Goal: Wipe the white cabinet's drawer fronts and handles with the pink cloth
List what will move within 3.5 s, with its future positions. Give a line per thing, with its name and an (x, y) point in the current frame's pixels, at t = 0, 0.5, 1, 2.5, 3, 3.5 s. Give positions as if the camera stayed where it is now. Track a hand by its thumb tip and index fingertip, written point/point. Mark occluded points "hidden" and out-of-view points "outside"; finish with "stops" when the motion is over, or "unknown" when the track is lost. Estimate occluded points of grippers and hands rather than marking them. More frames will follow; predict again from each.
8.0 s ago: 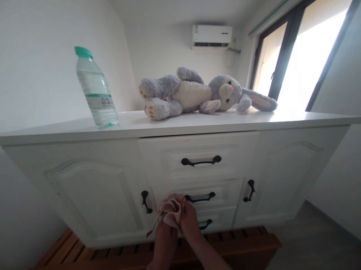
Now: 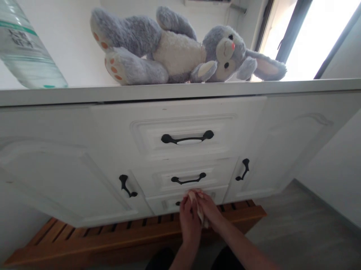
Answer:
pink patterned cloth: (197, 206) (218, 210) (182, 223) (208, 213) (168, 217) (185, 218)
left hand: (193, 201)/(193, 196) (217, 202)/(218, 203) (180, 211)/(182, 215) (208, 211)/(212, 203) (165, 216)/(166, 208) (160, 235)/(160, 227)
right hand: (193, 194)/(189, 197) (215, 199)/(212, 203) (172, 209)/(172, 215) (207, 203)/(205, 208) (163, 207)/(160, 210) (186, 211)/(184, 214)

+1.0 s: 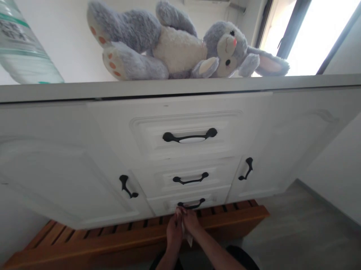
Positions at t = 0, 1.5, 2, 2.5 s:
pink patterned cloth: (184, 224) (211, 212) (169, 218) (187, 218)
left hand: (182, 211)/(184, 215) (211, 211)/(214, 203) (167, 216)/(167, 209) (162, 236)/(162, 227)
right hand: (173, 209)/(174, 215) (210, 202)/(207, 208) (165, 207)/(161, 210) (188, 211)/(186, 214)

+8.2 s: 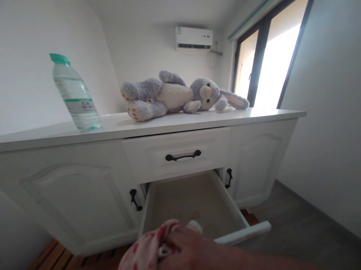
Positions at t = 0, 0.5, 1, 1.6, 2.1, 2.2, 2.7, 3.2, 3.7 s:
pink patterned cloth: hidden hidden (150, 195) (208, 174) (211, 195) (204, 197) (150, 199) (180, 186) (204, 193)
white drawer with black handle: hidden (189, 207) (185, 189) stops

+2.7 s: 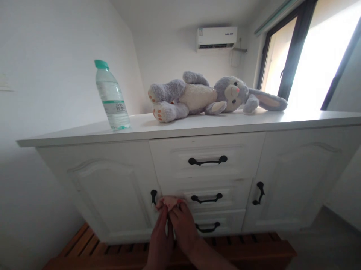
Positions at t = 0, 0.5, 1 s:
pink patterned cloth: (170, 203) (201, 194) (227, 206)
left hand: (167, 220)/(165, 206) (204, 203)/(204, 190) (225, 215)/(231, 203)
right hand: (167, 215)/(162, 206) (206, 200)/(200, 190) (233, 215)/(224, 204)

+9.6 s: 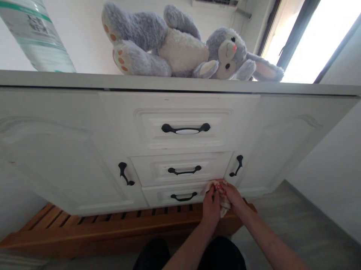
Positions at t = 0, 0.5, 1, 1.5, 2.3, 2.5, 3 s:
pink patterned cloth: (219, 195) (204, 205) (148, 211) (161, 208) (196, 209) (174, 212) (187, 207)
left hand: (216, 191)/(215, 184) (205, 202)/(205, 201) (147, 205)/(148, 202) (166, 196)/(168, 194) (195, 202)/(196, 200) (174, 205)/(175, 204) (147, 222)/(152, 214)
right hand: (218, 182)/(214, 184) (200, 199)/(197, 204) (146, 201)/(143, 204) (166, 194)/(163, 194) (195, 200)/(192, 200) (175, 202)/(171, 204) (194, 197)/(190, 194)

